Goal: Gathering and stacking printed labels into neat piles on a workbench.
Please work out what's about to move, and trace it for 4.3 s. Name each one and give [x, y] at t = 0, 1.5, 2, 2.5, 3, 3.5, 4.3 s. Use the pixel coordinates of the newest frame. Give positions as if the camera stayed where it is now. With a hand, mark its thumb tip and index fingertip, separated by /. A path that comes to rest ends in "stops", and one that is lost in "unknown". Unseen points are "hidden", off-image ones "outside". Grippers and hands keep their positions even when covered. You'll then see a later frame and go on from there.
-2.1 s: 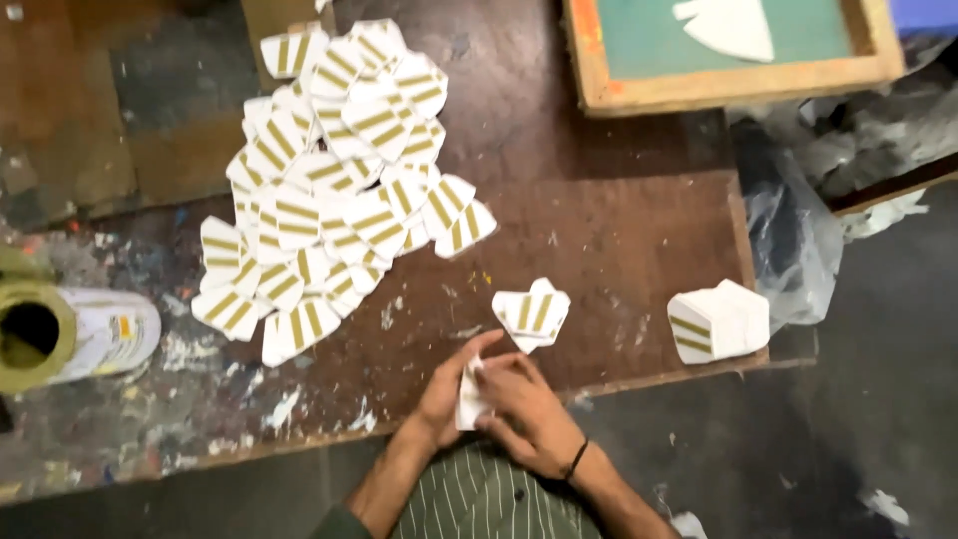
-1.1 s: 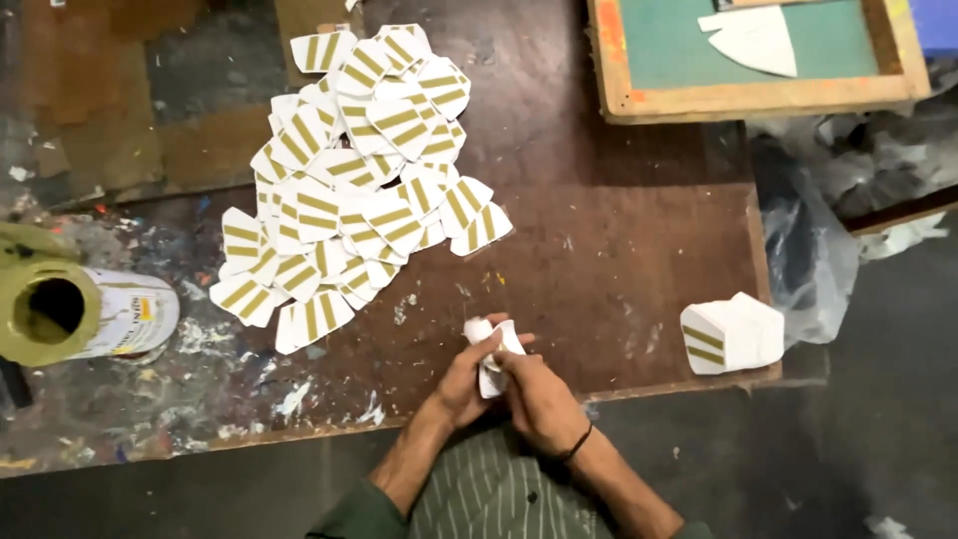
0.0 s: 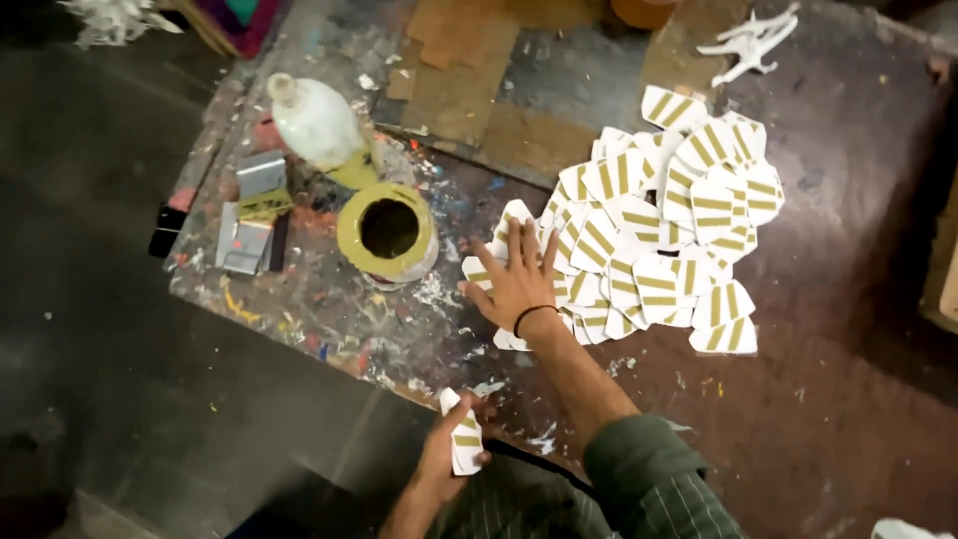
bundle of gold-striped white labels: [463, 433] [667, 477] [688, 471] [683, 476] [666, 460] [622, 437] [670, 484]
loose batch of gold-striped labels: [546, 284] [725, 389] [725, 389] [725, 389] [725, 389] [733, 388] [786, 439]
white label with gold stripes: hidden [829, 332] [829, 332] [829, 332] [829, 332] [829, 332] [904, 395]
left hand: [459, 396]/[477, 400] [694, 482]/[690, 449] [714, 472]/[706, 440] [709, 466]/[702, 440] [688, 438]/[678, 431] [653, 432]/[640, 405] [704, 498]/[695, 459]
right hand: [466, 289]/[476, 241] outside/[743, 533] [799, 503]/[816, 488] [736, 515]/[744, 497] [741, 487]/[757, 475] [722, 440]/[723, 399] [831, 396]/[877, 376]

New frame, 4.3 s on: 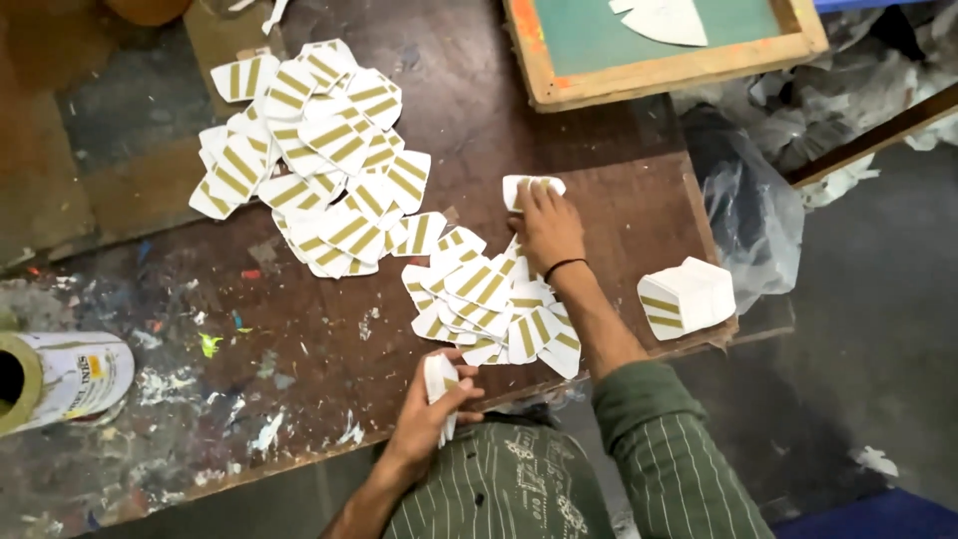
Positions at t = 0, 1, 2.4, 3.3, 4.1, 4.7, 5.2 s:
bundle of gold-striped white labels: [442, 394] [455, 362] [442, 364] [441, 366] [425, 352] [428, 360] [419, 363]
white label with gold stripes: [533, 192] [537, 264] stops
left hand: [467, 384]/[460, 354] [455, 342]/[485, 339] [444, 338]/[454, 325] [448, 343]/[448, 328] [438, 332]/[444, 315] [441, 341]/[436, 319] [431, 339]/[441, 326]
right hand: [525, 224]/[529, 186] [535, 351]/[565, 328] [505, 356]/[498, 338] [493, 314]/[485, 292] [503, 300]/[500, 288] [478, 338]/[469, 324] [455, 345]/[448, 320]

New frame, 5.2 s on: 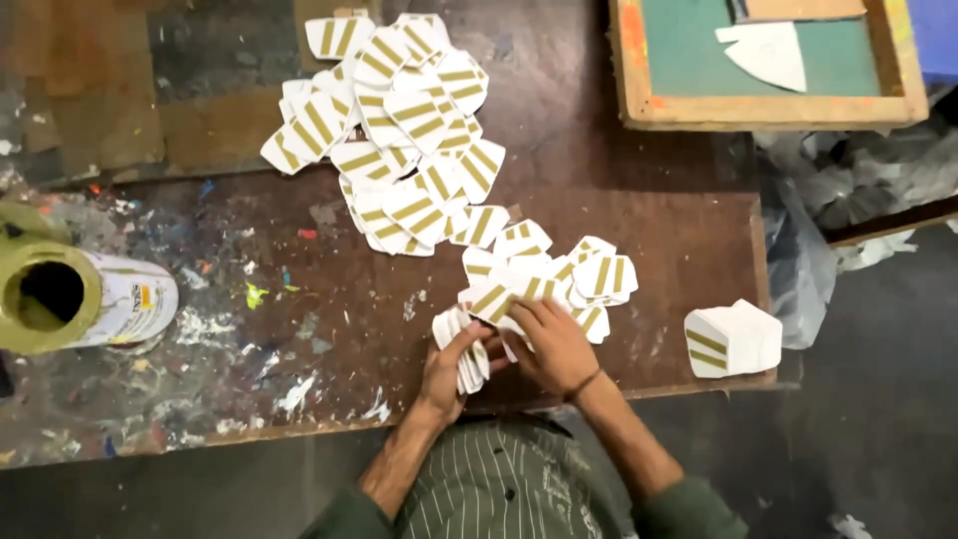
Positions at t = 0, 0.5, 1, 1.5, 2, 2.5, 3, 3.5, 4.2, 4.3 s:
bundle of gold-striped white labels: [461, 349] [480, 342] [492, 356] [469, 363] [455, 344] [442, 333] [436, 345] [495, 352] [471, 367] [457, 362]
loose batch of gold-striped labels: [542, 284] [542, 284] [542, 284] [542, 284] [542, 284] [542, 284] [553, 285] [505, 289] stops
left hand: [479, 328]/[486, 317] [501, 325]/[511, 306] [500, 346]/[514, 321] [483, 343]/[477, 320] [452, 311]/[470, 306] [437, 305]/[453, 295] [443, 326]/[464, 316] [515, 346]/[526, 322] [488, 357]/[493, 335] [478, 349]/[479, 325]
right hand: [506, 339]/[504, 313] [532, 347]/[530, 338] [553, 327]/[535, 300] [531, 343]/[535, 319] [557, 320]/[554, 309] [504, 312]/[499, 309] [512, 354]/[498, 334] [551, 340]/[558, 320] [526, 361]/[517, 346] [520, 359]/[512, 350]

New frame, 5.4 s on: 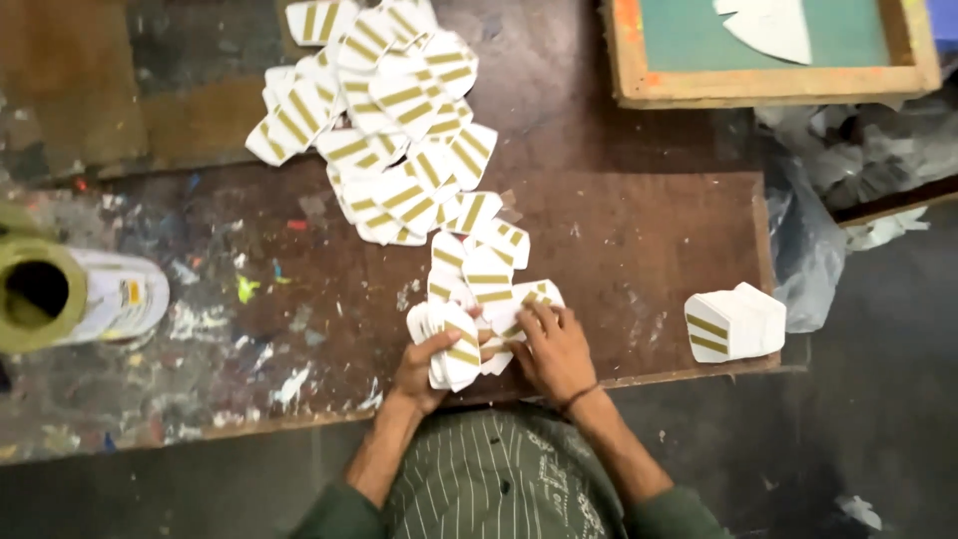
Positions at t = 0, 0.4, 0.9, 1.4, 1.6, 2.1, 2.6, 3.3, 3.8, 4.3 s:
bundle of gold-striped white labels: [446, 344] [436, 347] [431, 359] [447, 349] [455, 352] [419, 349] [466, 352] [494, 344] [497, 348] [434, 363]
white label with gold stripes: [537, 298] [537, 298] [537, 298] [537, 298] [537, 298] [537, 298] [537, 298] [580, 311] [564, 334] hidden
left hand: [460, 334]/[480, 312] [448, 330]/[467, 315] [434, 351]/[454, 332] [468, 351]/[460, 316] [468, 353]/[481, 323] [449, 350]/[465, 319] [476, 344]/[489, 312] [500, 344]/[520, 314] [515, 353]/[522, 313] [444, 355]/[459, 327]
right hand: [515, 345]/[507, 335] [482, 336]/[477, 318] [490, 344]/[492, 330] [506, 358]/[494, 327] [511, 355]/[505, 329] [478, 362]/[475, 344] [558, 328]/[553, 315] [580, 330]/[572, 312] [586, 345]/[588, 323] [496, 352]/[493, 334]

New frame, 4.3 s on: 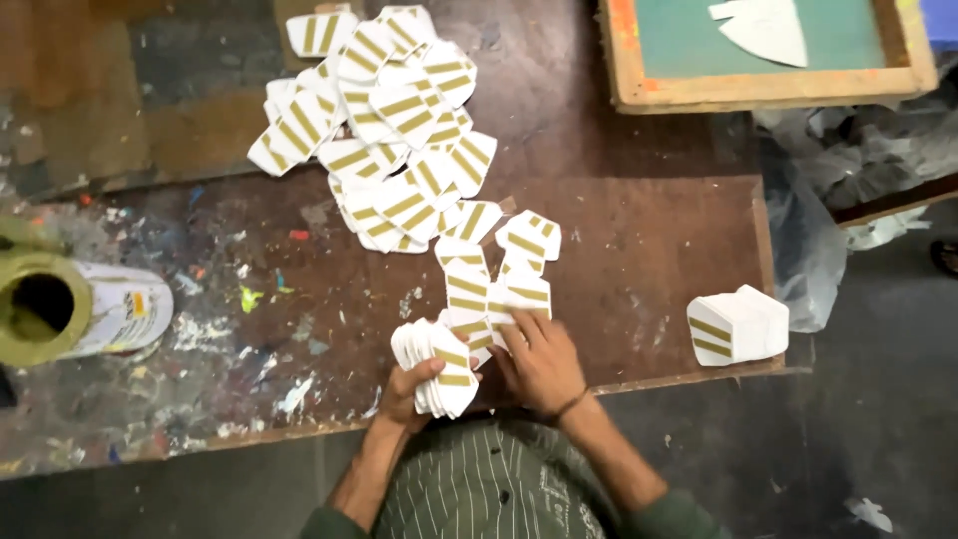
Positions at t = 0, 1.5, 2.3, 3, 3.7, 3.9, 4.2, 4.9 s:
bundle of gold-striped white labels: [436, 368] [446, 354] [388, 345] [404, 380] [448, 357] [443, 365] [438, 365] [449, 352]
loose batch of gold-striped labels: [497, 284] [497, 284] [497, 284] [497, 284] [504, 322] stops
white label with gold stripes: hidden hidden hidden hidden [494, 318] [523, 275] [524, 207] [536, 249]
left hand: [446, 361]/[462, 333] [444, 357]/[467, 330] [424, 404]/[446, 379] [404, 375]/[423, 337] [445, 355]/[463, 316] [431, 360]/[453, 320] [430, 365]/[450, 319] [447, 350]/[464, 304]
right hand: [498, 358]/[495, 340] [516, 351]/[508, 337] [455, 349]/[449, 333] [487, 350]/[472, 333] [510, 340]/[500, 334] [509, 347]/[508, 335] [514, 275]/[526, 244] [533, 269]/[536, 247]

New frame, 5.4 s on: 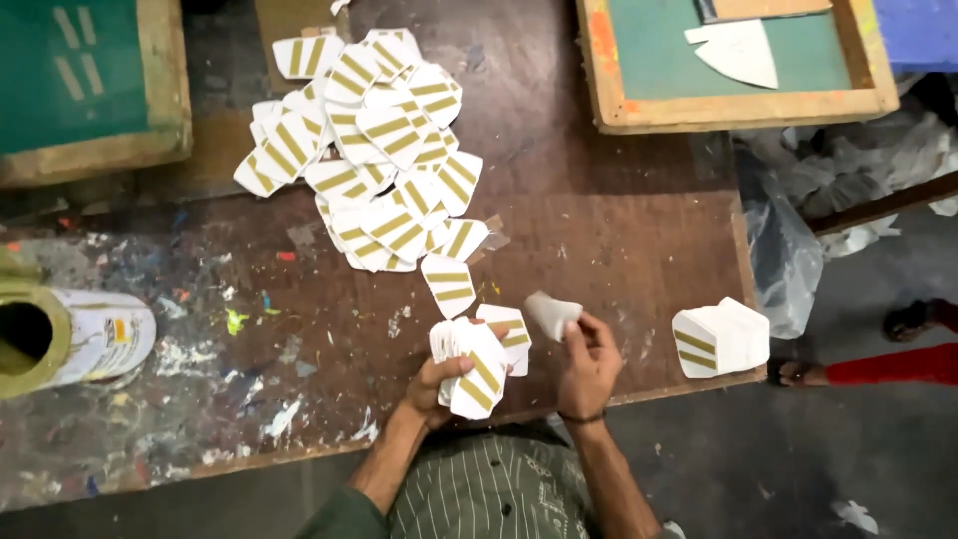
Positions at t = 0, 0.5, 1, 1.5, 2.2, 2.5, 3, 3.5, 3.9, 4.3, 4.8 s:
bundle of gold-striped white labels: [469, 367] [428, 372] [433, 392] [436, 381] [519, 371] [529, 366] [543, 358] [557, 352] [570, 354] [575, 359] [696, 351]
loose batch of gold-striped labels: [506, 337] [487, 340] [515, 325] [492, 341] hidden hidden hidden hidden hidden hidden hidden
left hand: [469, 364]/[497, 325] [418, 384]/[433, 330] [396, 388]/[442, 336] [406, 388]/[444, 336] [519, 426]/[494, 287] [515, 394]/[517, 308] [533, 392]/[525, 303] [535, 379]/[542, 302] [555, 393]/[558, 312] [560, 382]/[574, 318] [648, 357]/[705, 326]
right hand: [554, 328]/[550, 314] [504, 371]/[497, 345] [521, 337]/[516, 321] [495, 384]/[502, 370] [533, 396]/[515, 347] [536, 397]/[538, 331] [538, 387]/[576, 316] [555, 372]/[581, 311] [566, 388]/[598, 319] [572, 393]/[599, 344] [658, 380]/[731, 363]

